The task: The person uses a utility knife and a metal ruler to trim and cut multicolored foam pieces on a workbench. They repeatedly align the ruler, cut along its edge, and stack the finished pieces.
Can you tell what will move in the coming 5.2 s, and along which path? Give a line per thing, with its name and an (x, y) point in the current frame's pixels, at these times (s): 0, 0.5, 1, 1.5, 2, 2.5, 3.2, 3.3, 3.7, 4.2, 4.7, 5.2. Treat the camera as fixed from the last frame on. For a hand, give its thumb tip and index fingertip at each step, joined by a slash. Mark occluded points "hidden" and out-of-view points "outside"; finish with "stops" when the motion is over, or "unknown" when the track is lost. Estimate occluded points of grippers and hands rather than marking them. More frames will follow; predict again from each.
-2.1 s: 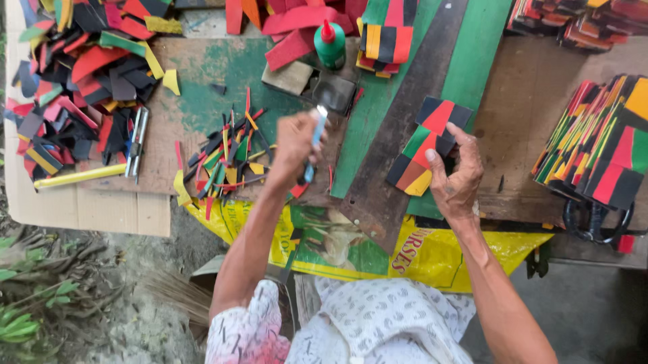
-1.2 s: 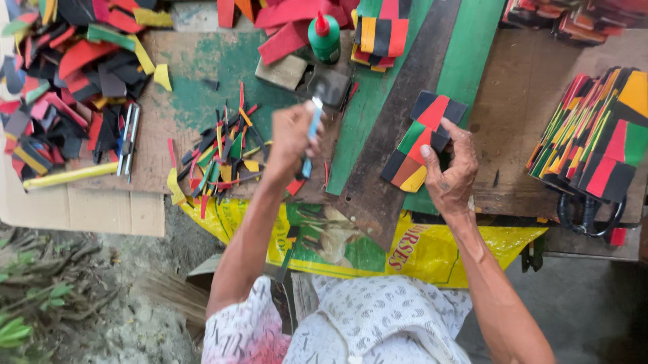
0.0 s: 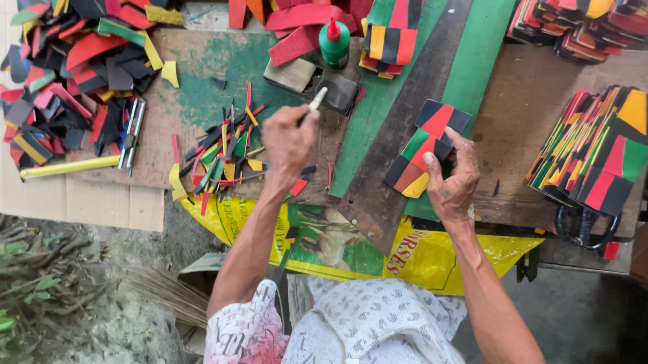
blue utility knife: (307, 113) (323, 125) (316, 112) (314, 126) (332, 140) (319, 183) (306, 199) (303, 195) (301, 188) (307, 174) stops
rusty saw blade (metal ruler): (405, 125) (405, 125) (405, 125) (405, 125) (405, 125) (405, 125) (391, 136) (386, 132) (383, 132) (387, 127) stops
patchwork foam piece with brown patch and yellow corner: (426, 148) (426, 148) (427, 146) (427, 143) (428, 148) (441, 159) (440, 155) (434, 153) (434, 153) (425, 129) (423, 119) (425, 117)
left hand: (314, 116)/(307, 111) (326, 118)/(321, 115) (326, 118)/(323, 115) (320, 111)/(324, 131) (341, 140)/(333, 141) (340, 183)/(323, 189) (320, 192)/(327, 174) (315, 187)/(325, 171) (307, 174)/(319, 165) (313, 156)/(330, 150) (313, 154)/(328, 148) (320, 159)/(329, 154)
right hand: (426, 153)/(445, 130) (426, 152)/(446, 128) (427, 152)/(446, 129) (428, 151)/(448, 129) (429, 152)/(446, 129) (456, 148)/(462, 126) (432, 204)/(449, 172) (427, 203)/(442, 175) (412, 199)/(435, 167) (399, 175)/(418, 148) (398, 163)/(417, 136) (399, 163)/(418, 135)

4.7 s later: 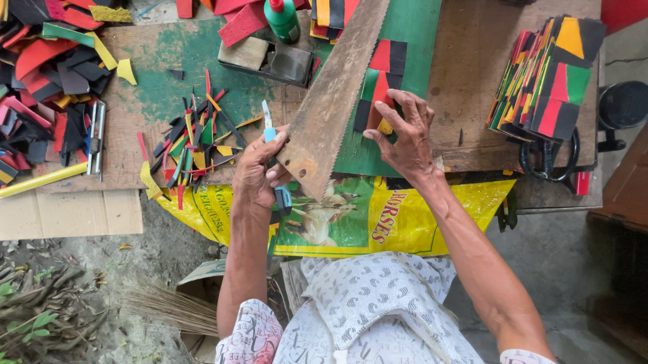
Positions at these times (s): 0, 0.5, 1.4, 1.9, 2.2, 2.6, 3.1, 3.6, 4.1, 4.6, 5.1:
blue utility knife: (273, 154) (279, 155) (342, 203) (344, 202) (343, 201) stops
rusty saw blade (metal ruler): (339, 96) (343, 96) (390, 126) (390, 125) (390, 125) (389, 125) (390, 126) (387, 126) stops
patchwork foam piece with brown patch and yellow corner: (381, 88) (382, 86) (366, 87) stops
left hand: (276, 135)/(291, 129) (285, 141)/(294, 135) (355, 191)/(357, 187) (356, 191)/(358, 193) (356, 190)/(358, 196) (356, 188)/(358, 196) (360, 189)/(360, 193) (356, 187)/(358, 194) stops
right hand: (365, 136)/(377, 105) (365, 136)/(378, 105) (383, 86)/(388, 59) (381, 81)/(388, 58) (379, 78)/(387, 56) (381, 79)/(386, 56) (381, 81)/(386, 56) (381, 80)/(386, 55) (374, 97)/(383, 58) (374, 96)/(384, 59) (367, 122)/(380, 57)

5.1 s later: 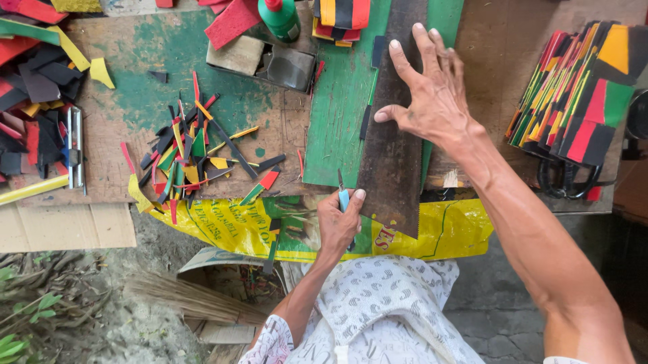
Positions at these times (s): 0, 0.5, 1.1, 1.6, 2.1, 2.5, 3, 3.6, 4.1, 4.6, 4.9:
blue utility knife: (345, 205) (329, 154) (372, 60) (372, 65) (373, 69) (367, 100) (368, 105) (361, 162) (368, 101) (374, 60) (375, 62)
rusty saw blade (metal ruler): (395, 123) (393, 105) stops
left hand: (361, 191)/(363, 199) (335, 141)/(338, 127) (379, 50)/(381, 51) (377, 54)/(373, 63) (377, 61)/(374, 71) (369, 99)/(368, 103) (372, 102)/(371, 106) (360, 165)/(362, 158) (369, 103)/(371, 100) (378, 49)/(378, 64) (380, 54)/(378, 64)
right hand: (376, 121)/(393, 45) (377, 137)/(388, 47) (377, 130)/(389, 45) (380, 125)/(387, 43) stops

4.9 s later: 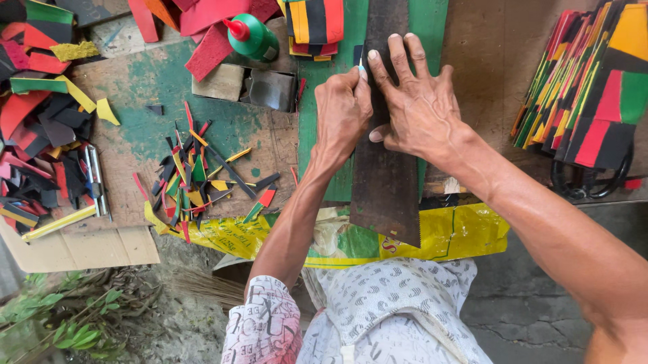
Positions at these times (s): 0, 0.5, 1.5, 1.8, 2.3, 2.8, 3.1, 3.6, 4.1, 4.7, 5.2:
blue utility knife: (360, 80) (360, 114) (358, 141) (355, 170) (338, 162) (320, 146) (301, 170) (341, 238) (291, 233) (307, 214) (312, 210)
rusty saw blade (metal ruler): (388, 116) (388, 116) (388, 116) (388, 116) (388, 116) (388, 116) (388, 116) (390, 115) (332, 103) (373, 96) (377, 100)
patchwork foam piece with brown patch and yellow corner: (361, 95) (361, 95) (361, 95) (361, 95) (361, 95) hidden hidden hidden (387, 98) outside outside
thin black and green foam offcut strip: hidden hidden hidden hidden hidden (331, 89) (318, 107) (281, 144) stops
left hand: (365, 72)/(365, 80) (361, 108)/(360, 117) (359, 146)/(359, 147) (356, 182)/(359, 177) (354, 153)/(344, 147) (337, 135)/(333, 146) (314, 157)/(308, 165) (356, 219)/(348, 213) (289, 202)/(299, 207) (324, 199)/(324, 196) (326, 197)/(328, 195)
right hand: (378, 141)/(374, 56) (380, 138)/(375, 53) (377, 138)/(375, 53) (373, 137)/(376, 49) (374, 138)/(376, 49) (371, 138)/(374, 50) (372, 140)/(374, 48) (374, 136)/(384, 52) (399, 105)/(415, 34) outside (580, 77)/outside

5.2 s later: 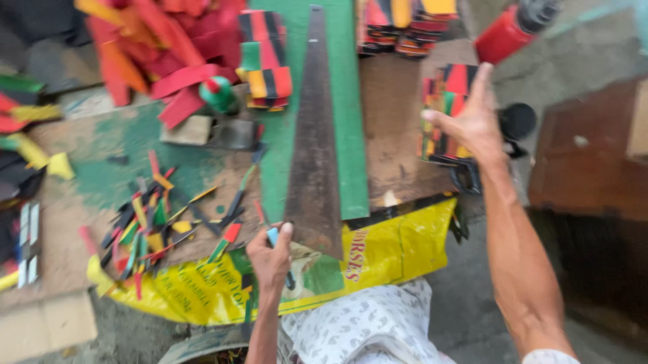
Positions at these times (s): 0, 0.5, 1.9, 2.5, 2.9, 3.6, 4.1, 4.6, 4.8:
blue utility knife: (275, 243) (272, 249) (260, 259) (259, 259) (261, 259) (314, 266) (311, 259) stops
rusty saw blade (metal ruler): (314, 152) (308, 153) (286, 161) (279, 168) (279, 171) (337, 177) (334, 174) (327, 168) (327, 168)
patchwork foam piece with yellow, black and red striped end: (264, 56) (264, 56) (264, 56) (321, 151) (320, 148) (305, 146) stops
left hand: (286, 227)/(287, 228) (281, 229)/(287, 236) (259, 232)/(265, 227) (254, 231)/(264, 225) (255, 230)/(266, 225) (322, 245)/(325, 244) (319, 239)/(321, 238) stops
right hand: (424, 118)/(491, 63) (307, 98)/(305, 77) (353, 184)/(359, 150) (335, 193)/(332, 169) (332, 191)/(330, 167) (336, 141)/(341, 116) (320, 145)/(321, 120) stops

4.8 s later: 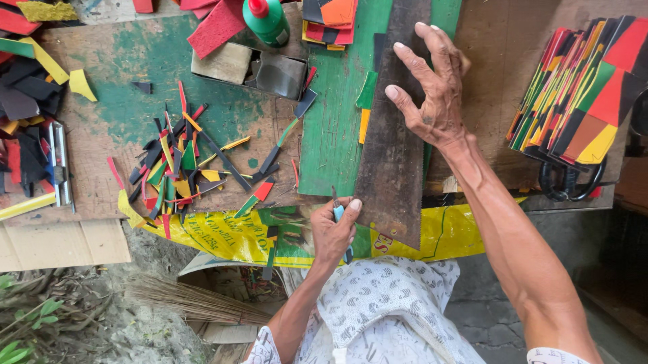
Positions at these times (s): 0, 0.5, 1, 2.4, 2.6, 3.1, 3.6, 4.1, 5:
blue utility knife: (341, 221) (341, 222) (341, 221) (337, 221) (298, 227) (272, 155) (262, 127) (280, 143) (285, 148)
left hand: (356, 204)/(359, 206) (356, 203)/(359, 206) (358, 203)/(359, 205) (354, 201)/(359, 205) (316, 205)/(315, 191) (267, 119)/(286, 128) (268, 98)/(279, 121) (275, 106)/(285, 125) (281, 103)/(291, 119)
right hand: (387, 90)/(398, 49) (387, 88)/(398, 49) (388, 87)/(397, 49) (375, 132)/(397, 46) (375, 131)/(396, 42) (379, 143)/(393, 42) stops

